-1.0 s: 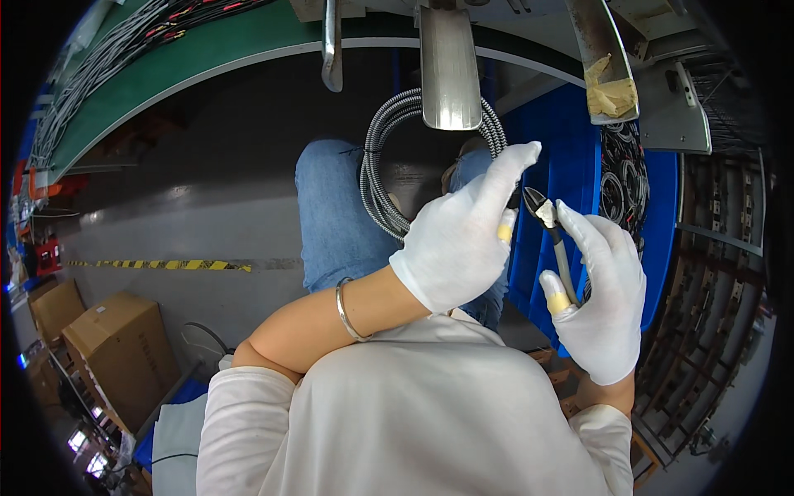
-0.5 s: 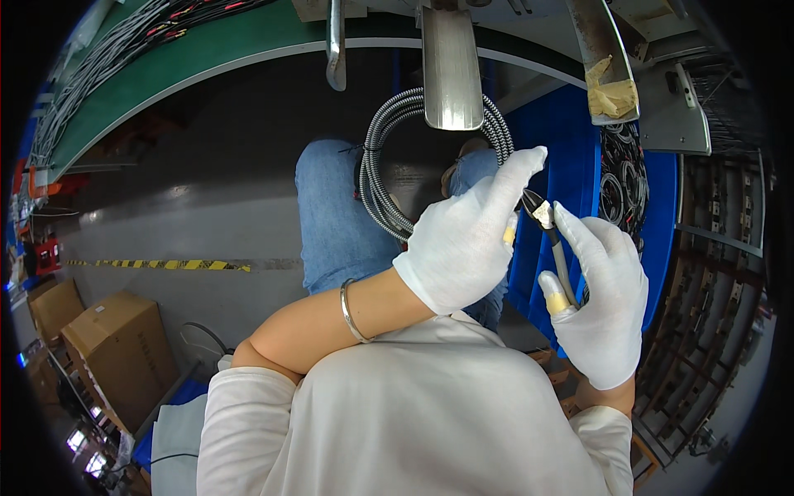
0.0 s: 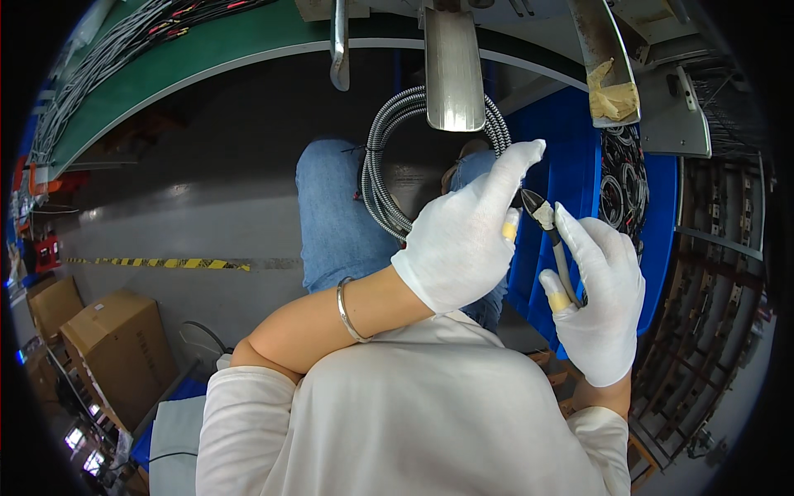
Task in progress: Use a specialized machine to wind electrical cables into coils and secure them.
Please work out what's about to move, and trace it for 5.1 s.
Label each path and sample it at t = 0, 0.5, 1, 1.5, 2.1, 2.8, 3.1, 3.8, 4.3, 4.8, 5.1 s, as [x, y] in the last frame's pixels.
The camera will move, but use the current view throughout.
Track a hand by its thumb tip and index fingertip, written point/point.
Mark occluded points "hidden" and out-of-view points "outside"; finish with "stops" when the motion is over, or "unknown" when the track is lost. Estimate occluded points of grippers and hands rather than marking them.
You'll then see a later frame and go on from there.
coiled metal-sheathed cable: [435, 164] [436, 163] [435, 167] [423, 171] [413, 156] [454, 194] [438, 195] [534, 174] [554, 180] [535, 221] [546, 201]
grey-handled cutting pliers: [551, 232] [551, 237] [546, 249] [531, 243] [603, 229] hidden hidden hidden hidden hidden hidden
left hand: [506, 218]/[532, 146] [495, 219]/[531, 164] [490, 221]/[531, 168] [484, 221]/[518, 169] [490, 207]/[517, 143] [457, 235]/[471, 154] [441, 229]/[452, 153] [522, 200]/[531, 156] [556, 179]/[537, 136] [544, 179]/[521, 218] [526, 166]/[501, 203]
right hand: [553, 278]/[560, 211] [556, 282]/[562, 217] [546, 287]/[556, 222] [537, 279]/[543, 225] [596, 260]/[618, 192] unknown

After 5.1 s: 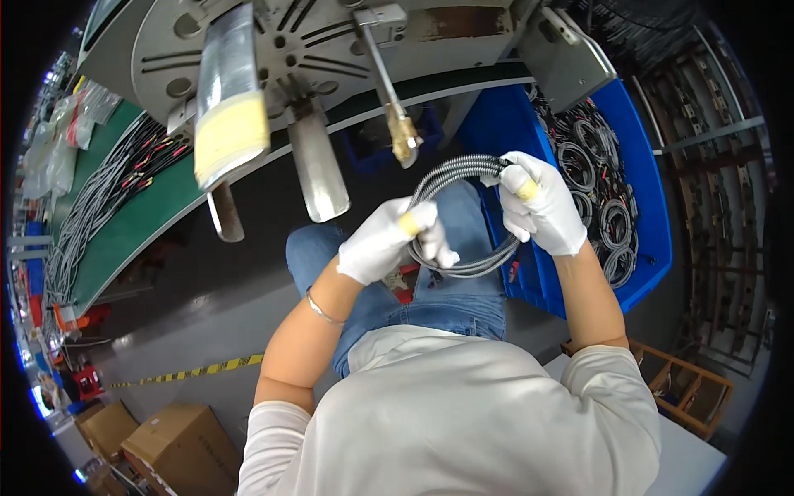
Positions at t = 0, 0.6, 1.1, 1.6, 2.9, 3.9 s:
coiled metal-sheathed cable: [466, 216] [502, 226] hidden hidden hidden hidden
grey cable with red-tipped plugs: hidden hidden hidden [112, 202] [37, 345] [107, 268]
left hand: [430, 199]/[429, 236] [454, 209]/[450, 242] [279, 252]/[277, 242] [125, 168]/[124, 167] [269, 228]/[262, 208] [215, 38]/[199, 35]
right hand: [492, 185]/[487, 192] [541, 229]/[554, 249] [641, 116]/[650, 98] [554, 192]/[555, 180] [579, 181]/[574, 150] [361, 21]/[379, 12]

